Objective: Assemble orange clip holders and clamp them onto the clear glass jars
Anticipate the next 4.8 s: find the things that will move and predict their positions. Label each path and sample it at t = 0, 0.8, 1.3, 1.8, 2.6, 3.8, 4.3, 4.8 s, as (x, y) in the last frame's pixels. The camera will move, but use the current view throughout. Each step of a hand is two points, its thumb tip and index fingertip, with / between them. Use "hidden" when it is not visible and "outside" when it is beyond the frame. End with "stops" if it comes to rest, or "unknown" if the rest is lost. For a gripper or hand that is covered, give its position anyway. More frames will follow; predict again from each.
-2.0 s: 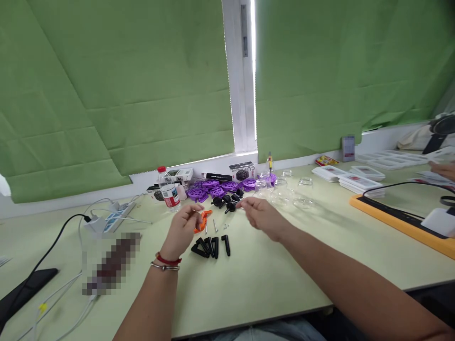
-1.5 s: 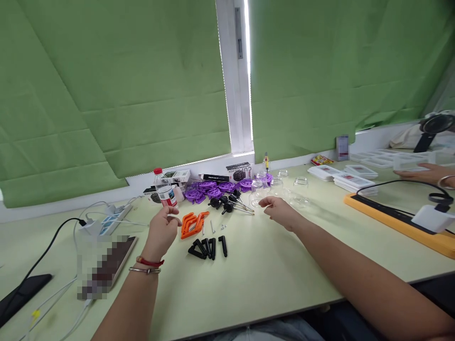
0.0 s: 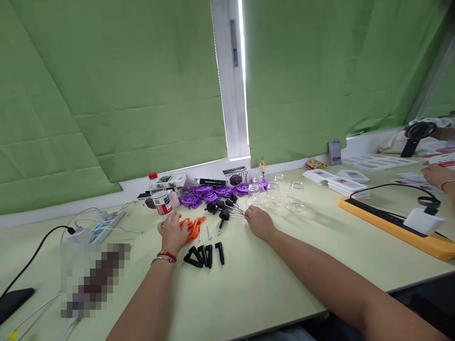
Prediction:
orange angled clip arm: (198, 223) (201, 220) (193, 209) (211, 208) (255, 195) (224, 230) (222, 228) (187, 211)
black hub with metal rod: (225, 215) (222, 215) (220, 211) (208, 223) (211, 224) (220, 235) (219, 236) (184, 219)
left hand: (185, 220)/(184, 217) (197, 223)/(198, 227) (195, 214)/(194, 210) (219, 223)/(216, 223) (221, 227)/(218, 221) (235, 239)/(228, 227) (217, 222)/(225, 227) (180, 210)/(185, 215)
right hand: (246, 215)/(246, 218) (245, 214)/(244, 217) (245, 213)/(243, 215) (237, 218)/(235, 221) (256, 193)/(248, 194) (231, 231)/(224, 228) (227, 236)/(220, 224) (231, 229)/(224, 230)

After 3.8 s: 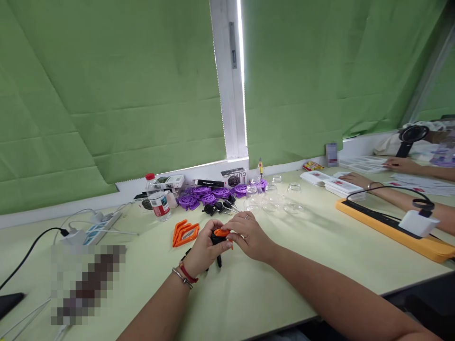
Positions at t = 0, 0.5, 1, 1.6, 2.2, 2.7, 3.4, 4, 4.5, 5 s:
orange angled clip arm: (222, 233) (220, 231) (187, 213) (179, 213) (180, 214) (209, 222) (227, 233) stops
black hub with metal rod: (218, 238) (217, 239) (181, 221) (171, 221) (174, 222) (204, 230) (219, 241) stops
long silver screw: (206, 235) (206, 235) (206, 235) (204, 236) (201, 238) (223, 208) (218, 223) (218, 224) (218, 228) (218, 229)
left hand: (233, 242)/(226, 229) (215, 225)/(223, 229) (177, 212)/(182, 217) (165, 214)/(170, 217) (169, 213)/(174, 219) (199, 216)/(209, 219) (217, 225)/(225, 233) stops
right hand: (228, 233)/(221, 231) (225, 238)/(218, 227) (229, 232)/(222, 232) (208, 243)/(210, 246) (208, 238)/(208, 242) (228, 199)/(230, 194) (219, 214)/(221, 211) (219, 214)/(222, 213) (217, 221)/(219, 214) (216, 222)/(223, 221)

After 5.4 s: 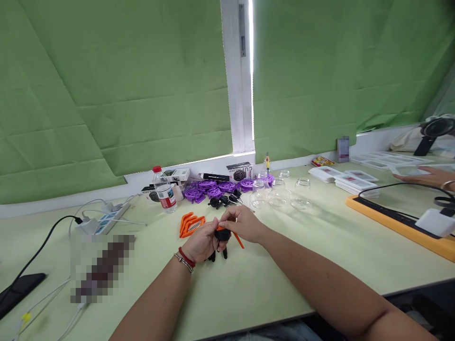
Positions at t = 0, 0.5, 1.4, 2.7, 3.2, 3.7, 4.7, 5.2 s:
orange angled clip arm: (233, 233) (219, 216) (204, 208) (204, 209) (207, 206) hidden hidden (202, 226)
black hub with metal rod: (223, 235) (214, 224) (199, 217) (201, 217) (204, 207) (209, 210) (210, 216) (199, 216)
black plastic lever handle: (225, 253) (225, 253) (221, 231) (214, 227) (215, 217) (223, 229) (221, 227) (207, 222)
long silver screw: (220, 225) (216, 234) (209, 225) hidden hidden hidden hidden hidden
left hand: (219, 217)/(225, 231) (212, 214)/(217, 216) (196, 212)/(201, 208) (194, 212)/(198, 210) (215, 216)/(205, 199) (230, 240)/(209, 199) (228, 234)/(210, 201) (217, 226)/(201, 201)
right hand: (221, 224)/(223, 226) (223, 219)/(215, 215) (225, 236)/(227, 236) (218, 232)/(218, 235) (217, 221)/(219, 224) (217, 222)/(220, 228) (218, 218)/(217, 228) (228, 228)/(224, 227)

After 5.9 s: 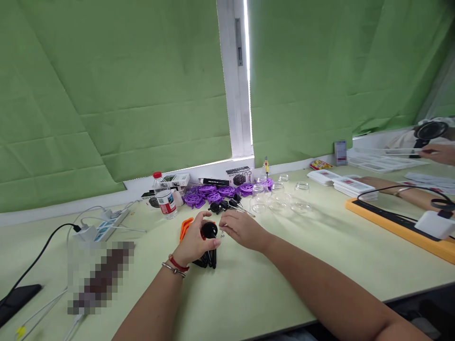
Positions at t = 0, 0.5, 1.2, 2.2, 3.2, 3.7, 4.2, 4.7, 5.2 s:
black hub with metal rod: (208, 230) (209, 232) (211, 235) (210, 236) stops
left hand: (220, 241)/(213, 216) (222, 243)/(215, 219) (224, 248)/(217, 222) (224, 249)/(216, 226) unknown
right hand: (223, 225)/(220, 229) (221, 235)/(217, 238) (221, 236)/(219, 240) (221, 237)/(219, 241) (220, 237)/(222, 241) (220, 237)/(222, 241) (218, 239)/(224, 242) (217, 241)/(222, 243) (216, 243)/(223, 244)

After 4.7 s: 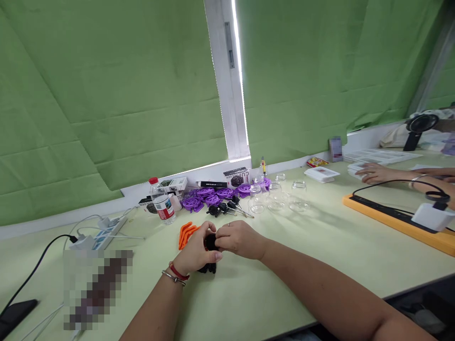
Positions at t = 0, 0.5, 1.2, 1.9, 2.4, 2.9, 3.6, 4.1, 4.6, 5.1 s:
orange angled clip arm: hidden hidden (218, 284) (217, 286) (216, 286) (216, 284) (217, 270) (217, 270) (220, 266) (221, 234)
black hub with metal rod: (210, 242) (211, 243) (236, 275) (236, 276) (235, 276) (235, 275) (232, 260) (232, 260) (225, 244) (223, 221)
black plastic lever handle: hidden hidden (236, 263) (234, 262) (233, 262) (233, 262) (228, 244) (228, 243) (231, 241) (247, 249)
left hand: (224, 255)/(217, 234) (223, 255)/(218, 237) (238, 246)/(244, 269) (236, 246)/(242, 265) (235, 245)/(242, 261) (234, 244)/(242, 260) (229, 228)/(237, 246) (228, 227)/(237, 245) (235, 242)/(230, 236) (249, 263)/(221, 216)
right hand: (215, 246)/(221, 247) (214, 248)/(222, 248) (238, 272)/(240, 274) (242, 265)/(236, 268) (243, 270)/(240, 268) (243, 274)/(244, 267) (239, 258)/(235, 250) (239, 257)/(236, 250) (244, 231)/(246, 255) (240, 243)/(244, 253)

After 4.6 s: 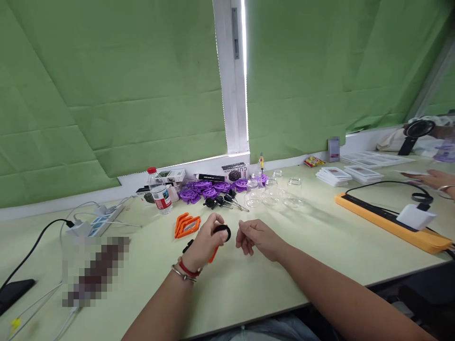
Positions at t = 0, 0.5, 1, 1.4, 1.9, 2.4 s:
orange angled clip arm: (214, 253) (217, 223) (242, 221) (235, 225) stops
black hub with metal rod: (220, 233) (219, 212) (245, 225) (237, 228) stops
black plastic lever handle: (226, 230) (240, 238) (258, 223) (250, 227) stops
left hand: (229, 231)/(225, 226) (242, 251)/(217, 207) (185, 212)/(172, 211) (188, 214)/(175, 213) unknown
right hand: (239, 222)/(239, 244) (234, 233)/(238, 242) (263, 223)/(264, 228) (255, 228)/(257, 232) (255, 224)/(252, 219) (257, 221)/(253, 219)

